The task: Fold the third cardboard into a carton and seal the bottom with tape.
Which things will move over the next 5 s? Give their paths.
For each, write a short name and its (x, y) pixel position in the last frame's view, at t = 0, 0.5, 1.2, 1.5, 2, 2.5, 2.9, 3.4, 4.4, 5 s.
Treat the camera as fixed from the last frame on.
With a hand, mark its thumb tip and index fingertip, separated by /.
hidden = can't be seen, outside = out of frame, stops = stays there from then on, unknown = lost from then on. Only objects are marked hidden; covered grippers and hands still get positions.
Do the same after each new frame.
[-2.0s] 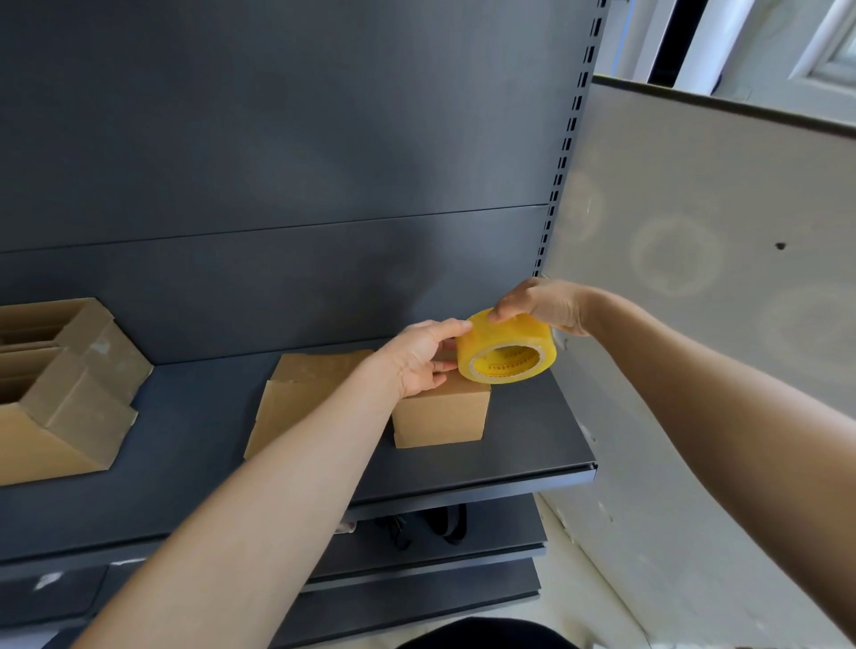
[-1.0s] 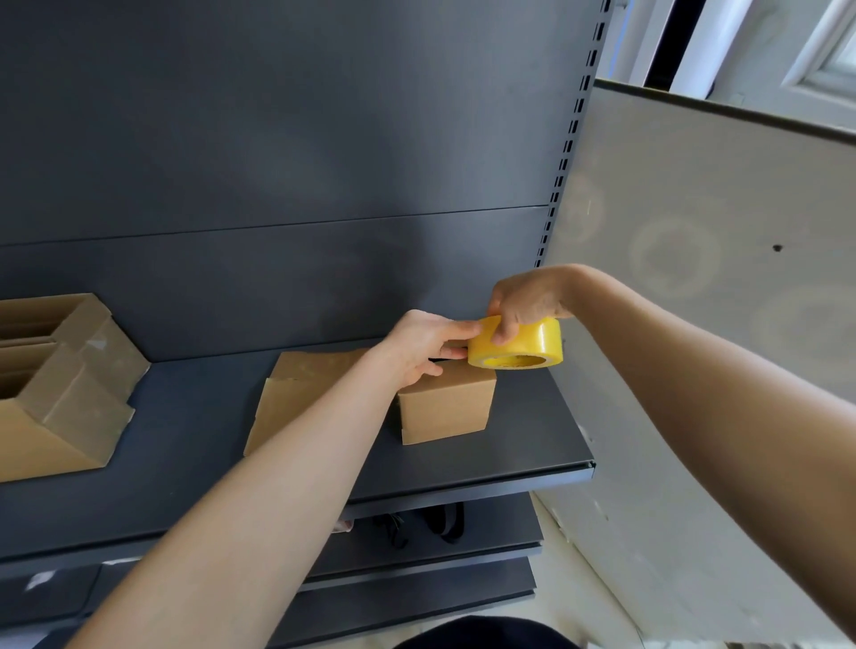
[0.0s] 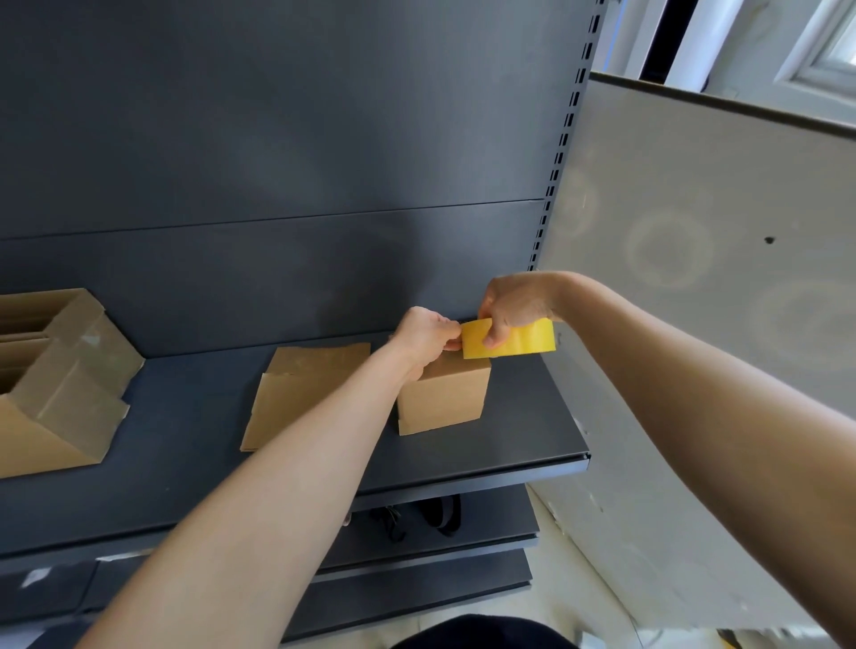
yellow tape roll: (508, 339) (495, 313) (481, 309) (484, 327) (491, 303) (509, 283) (522, 281) (523, 283) (532, 275) (528, 287)
small brown cardboard carton: (444, 388) (445, 377) (446, 370) (440, 368) (456, 361) stops
left hand: (461, 327)/(463, 338) (466, 313)/(468, 325) (465, 298)/(468, 306) (474, 328)/(475, 325) (483, 289)/(481, 293) (496, 282)/(506, 276) (497, 269)/(500, 259) (487, 266)/(489, 272) (486, 272)/(494, 283) (507, 265)/(501, 267)
right hand: (477, 340)/(485, 327) (513, 323)/(492, 319) (483, 347)/(478, 329) (474, 364)/(480, 344) (481, 337)/(496, 323) (501, 307)/(510, 295) (513, 293)/(534, 294) (509, 299)/(530, 296) (521, 294)/(528, 281) (524, 302)/(526, 292)

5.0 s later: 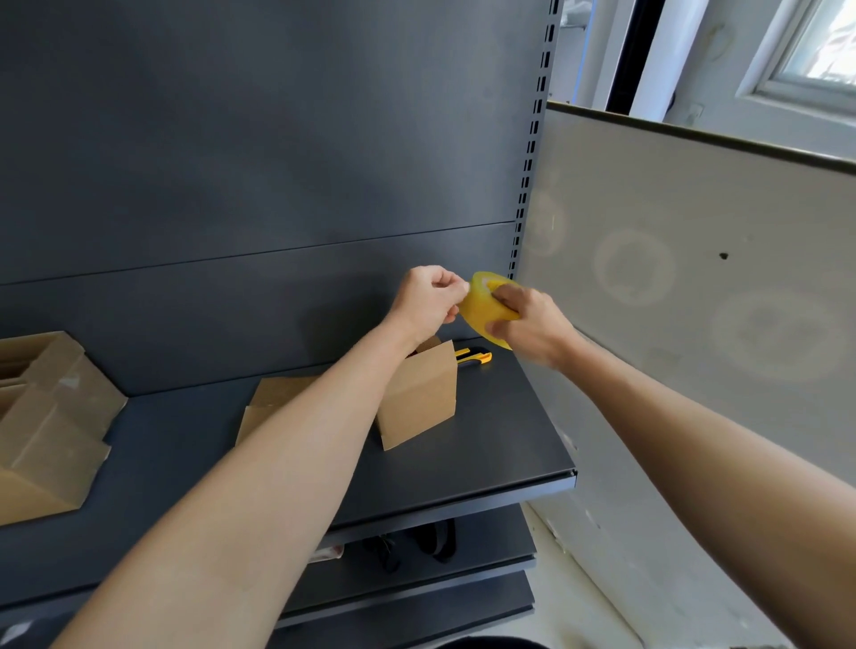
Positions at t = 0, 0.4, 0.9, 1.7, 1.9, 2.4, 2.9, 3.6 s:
yellow tape roll: (492, 308) (499, 317) (509, 308) (505, 307) (501, 300) (497, 292) (471, 283) (431, 317)
left hand: (470, 288)/(465, 289) (485, 318)/(488, 298) (477, 295)/(476, 294) (469, 293)/(468, 304) (457, 284)/(461, 298) (474, 287)/(459, 282) (419, 293)/(415, 290) (380, 321)/(385, 326)
right hand: (490, 323)/(491, 313) (492, 309)/(485, 313) (494, 298)/(497, 301) (492, 294)/(497, 299) (482, 284)/(498, 292) (476, 286)/(506, 291) (419, 275)/(447, 266) (387, 308)/(415, 306)

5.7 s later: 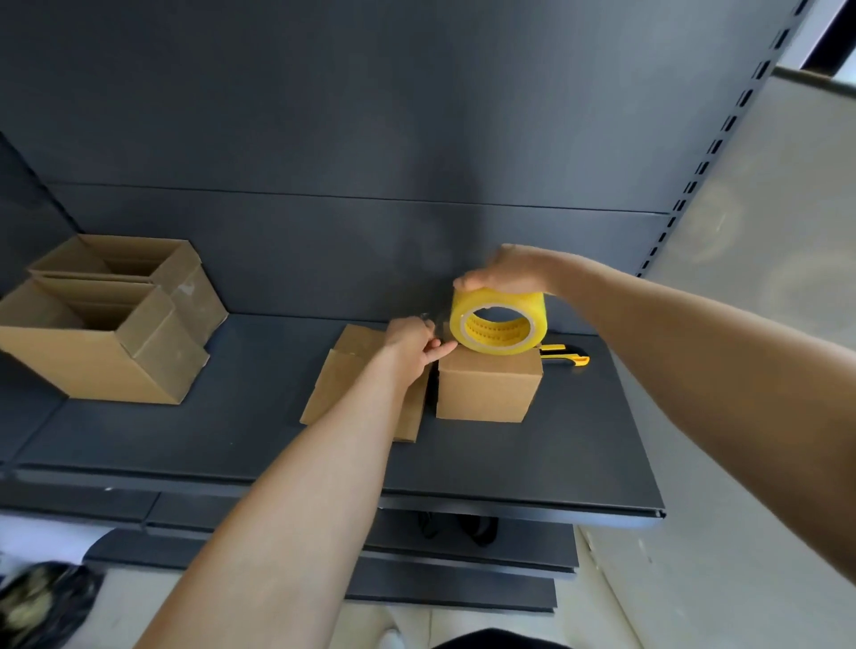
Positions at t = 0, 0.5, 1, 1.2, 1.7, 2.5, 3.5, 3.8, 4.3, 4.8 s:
yellow tape roll: (499, 320) (512, 331) (500, 326) (490, 329) (497, 330) (506, 323) (612, 338) (608, 354) (610, 375) (594, 386)
small brown cardboard carton: (487, 379) (487, 379) (487, 379) (487, 379) (487, 379) (504, 376) (506, 369) stops
right hand: (452, 280)/(488, 292) (465, 295)/(491, 297) (443, 306)/(472, 299) (436, 307)/(464, 299) (447, 303)/(473, 303) (451, 293)/(487, 299) (544, 329)/(591, 313) (556, 327)/(597, 329) (560, 350)/(600, 357) (547, 351)/(580, 363)

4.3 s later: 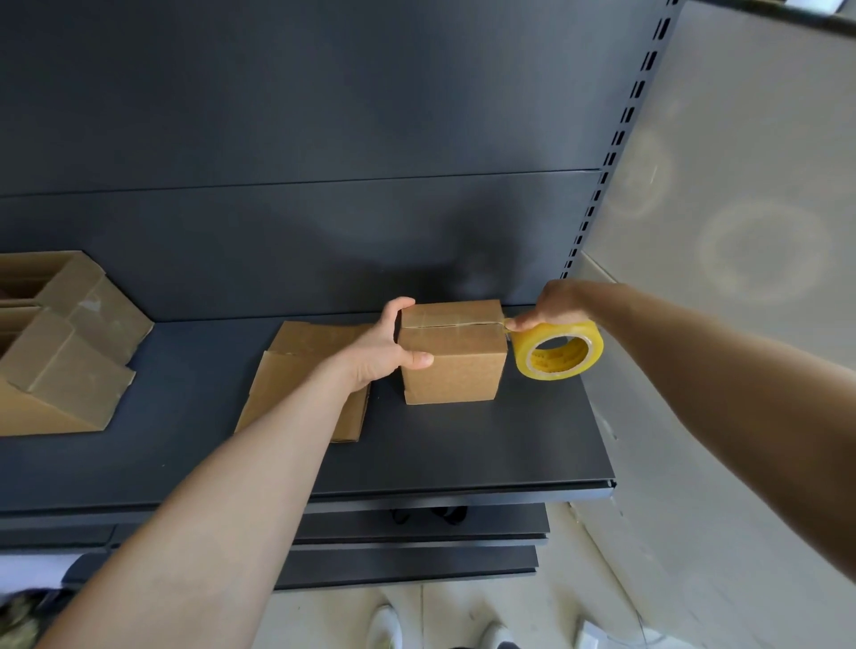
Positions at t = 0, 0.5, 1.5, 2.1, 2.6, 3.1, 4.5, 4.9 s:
yellow tape roll: (558, 347) (544, 359) (504, 407) (483, 422) (454, 421) (445, 411) (404, 407) (402, 405)
small brown cardboard carton: (452, 351) (452, 348) (421, 362) (419, 352) (411, 344) (395, 323) stops
yellow and black utility knife: (504, 337) (504, 337) (504, 337) (504, 337) (504, 337) (504, 337) (468, 322) (481, 328)
left hand: (431, 363)/(415, 302) (412, 306)/(397, 296) (491, 344)/(433, 304) (472, 361)/(434, 295) (435, 355)/(426, 296) (439, 365)/(428, 381) (405, 355)/(398, 365) (396, 359)/(391, 369)
right hand: (505, 326)/(547, 328) (492, 329)/(529, 335) (468, 376)/(488, 373) (458, 424)/(469, 428) (446, 428)/(444, 420) (436, 419)/(428, 411) (460, 315)/(467, 301) (511, 351)/(518, 333)

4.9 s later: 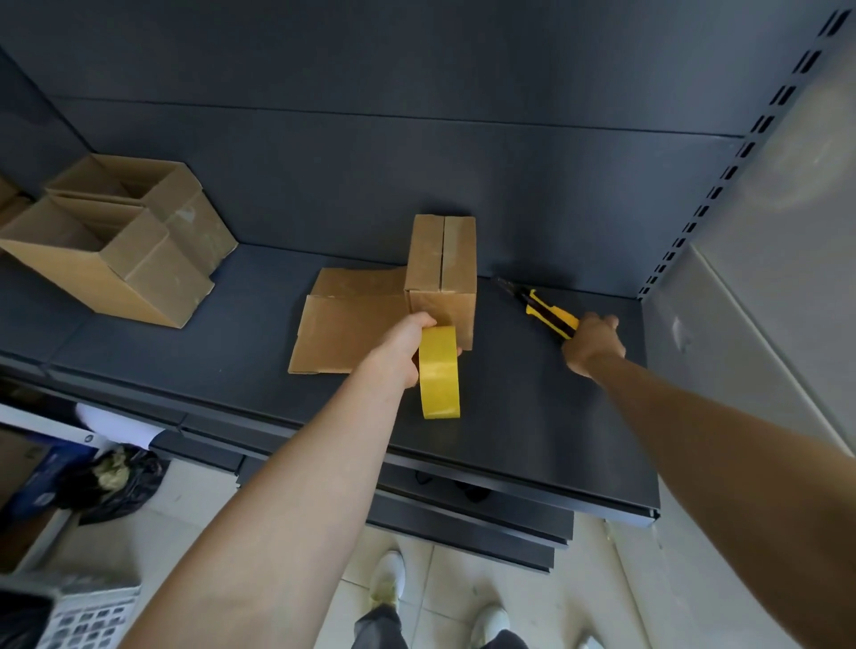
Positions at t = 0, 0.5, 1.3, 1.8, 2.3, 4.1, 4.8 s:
yellow tape roll: (439, 372) (443, 378) (416, 383) (451, 403) (536, 381) (579, 373) (524, 382)
yellow and black utility knife: (546, 313) (518, 332) (520, 353) (545, 344) (525, 332) stops
left hand: (442, 324)/(436, 333) (455, 328)/(448, 337) (435, 337)/(430, 346) (467, 356)/(468, 354) (547, 351)/(547, 347) (507, 378)/(482, 330) (437, 276)/(417, 274)
right hand: (574, 346)/(588, 328) (560, 349)/(549, 328) (576, 379)/(556, 341) (578, 373)/(597, 349) (552, 340)/(552, 360) (577, 351)/(564, 368) (505, 251)/(507, 269)

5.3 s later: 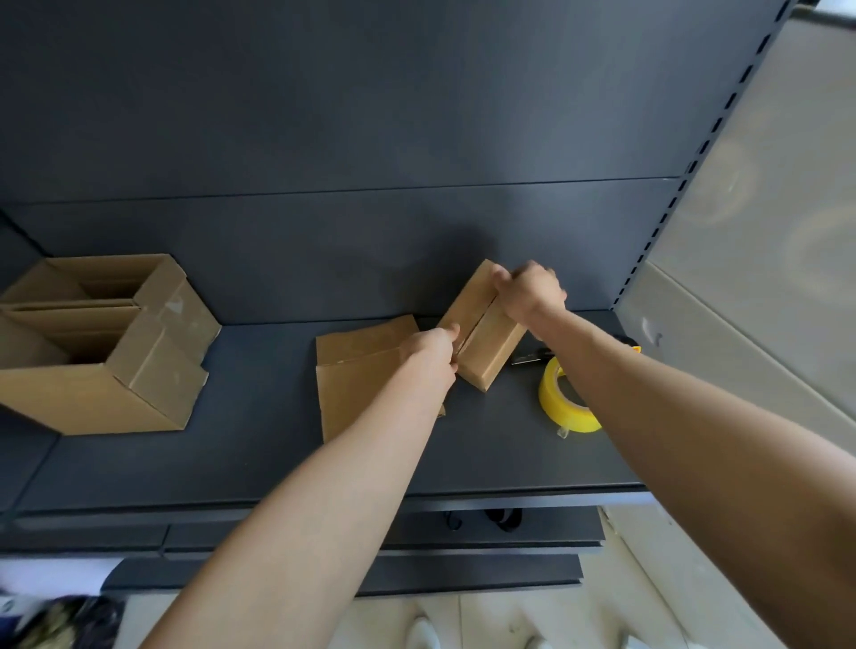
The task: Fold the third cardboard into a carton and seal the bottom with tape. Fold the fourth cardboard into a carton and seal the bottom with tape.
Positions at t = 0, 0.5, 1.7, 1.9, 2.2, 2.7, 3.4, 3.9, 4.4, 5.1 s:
small brown cardboard carton: (484, 325) (519, 279) (256, 300) (258, 311) (239, 317) stops
brown cardboard carton blank: (366, 375) (366, 375) (366, 375) (366, 375) (366, 375) (348, 374) (421, 358) (451, 383) (455, 390) (455, 383)
left hand: (462, 329)/(449, 336) (470, 309)/(459, 308) (218, 345)/(204, 329) (232, 349)/(207, 338) (237, 351)/(235, 353) (299, 384)/(298, 382) (368, 355)/(367, 343) (446, 340)/(455, 330) (395, 337)/(377, 346) (420, 345)/(402, 350)
right hand: (498, 261)/(515, 277) (570, 252)/(567, 286) (294, 324)/(294, 310) (284, 344)/(284, 324) (283, 335)/(281, 313) (401, 358)/(410, 361) (464, 358)/(470, 355) (477, 304)/(491, 310) (493, 322)/(494, 308) (490, 335)/(505, 289)

